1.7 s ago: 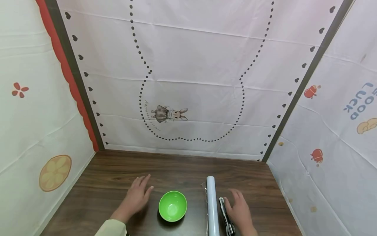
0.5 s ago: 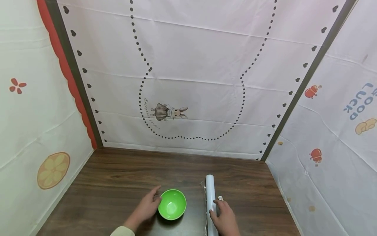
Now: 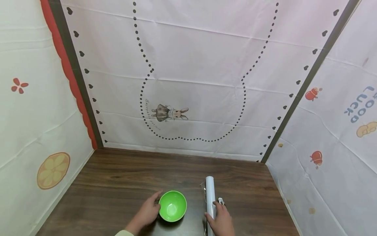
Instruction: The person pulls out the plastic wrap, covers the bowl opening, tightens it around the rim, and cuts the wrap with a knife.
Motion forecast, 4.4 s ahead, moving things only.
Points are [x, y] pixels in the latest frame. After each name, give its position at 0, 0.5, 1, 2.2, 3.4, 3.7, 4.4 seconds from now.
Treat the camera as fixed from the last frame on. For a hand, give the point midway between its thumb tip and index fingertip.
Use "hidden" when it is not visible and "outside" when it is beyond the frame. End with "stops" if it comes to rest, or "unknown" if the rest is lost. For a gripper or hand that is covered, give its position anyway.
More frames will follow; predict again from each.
green bowl: [173, 206] [173, 207] [172, 209] [176, 218] [181, 220] stops
roll of plastic wrap: [211, 207] [212, 207] [209, 206] [191, 191] [182, 192] stops
left hand: [154, 196] [154, 200] [154, 201] [160, 207] [164, 210] [164, 210] [163, 200]
right hand: [202, 207] [203, 207] [202, 208] [186, 193] [176, 190] [175, 189] [177, 187]

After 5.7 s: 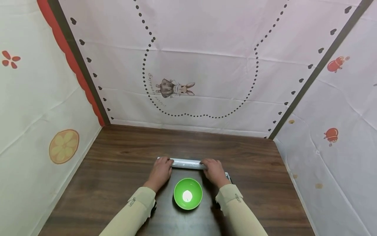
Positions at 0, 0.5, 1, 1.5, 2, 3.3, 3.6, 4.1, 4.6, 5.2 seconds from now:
left hand: [165, 164] [166, 164] [165, 165] [163, 163] [163, 162] [162, 158] [162, 156] [162, 154] [163, 152] [163, 150]
right hand: [195, 166] [198, 166] [198, 167] [198, 166] [197, 165] [198, 162] [198, 161] [199, 159] stops

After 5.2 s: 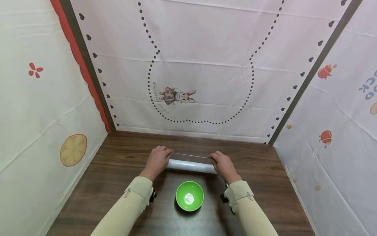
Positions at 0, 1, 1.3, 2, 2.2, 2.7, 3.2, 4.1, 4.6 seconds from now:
right hand: [201, 158] [203, 156] [203, 155] [205, 154] [205, 153] [207, 151] stops

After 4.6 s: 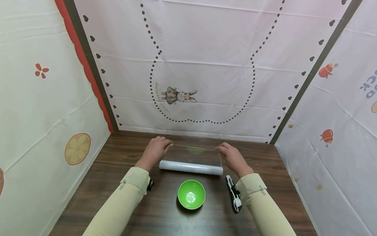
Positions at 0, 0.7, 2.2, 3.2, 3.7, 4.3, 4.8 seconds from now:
left hand: [165, 145] [165, 142] [164, 140] [163, 139] [164, 139] [163, 154] [161, 173]
right hand: [209, 150] [210, 147] [210, 144] [210, 143] [211, 144] [213, 157] [212, 177]

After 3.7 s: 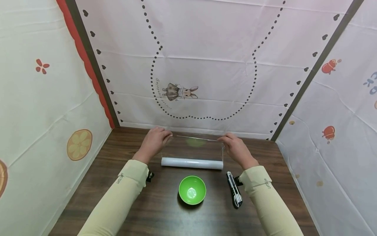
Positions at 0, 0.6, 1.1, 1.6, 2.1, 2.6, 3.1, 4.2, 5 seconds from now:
left hand: [165, 136] [164, 150] [162, 169] [160, 187] [158, 196] [160, 204] [163, 201] [165, 186] [180, 185]
right hand: [212, 141] [214, 154] [213, 173] [211, 188] [208, 200] [208, 206] [205, 204] [208, 192] [198, 187]

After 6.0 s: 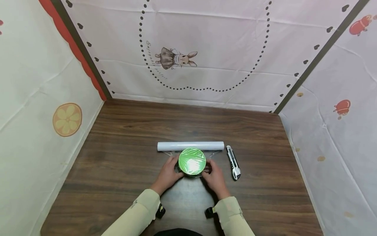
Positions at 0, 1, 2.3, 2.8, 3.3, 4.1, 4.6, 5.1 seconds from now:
green bowl: [192, 162] [189, 158] [189, 156] [189, 156] [188, 157] [189, 157] [187, 157] [186, 156]
left hand: [177, 162] [173, 158] [170, 162] [170, 162] [169, 163] [172, 152] [173, 154] [174, 156]
right hand: [195, 165] [193, 161] [193, 157] [193, 157] [193, 157] [192, 158] [188, 161] [186, 161]

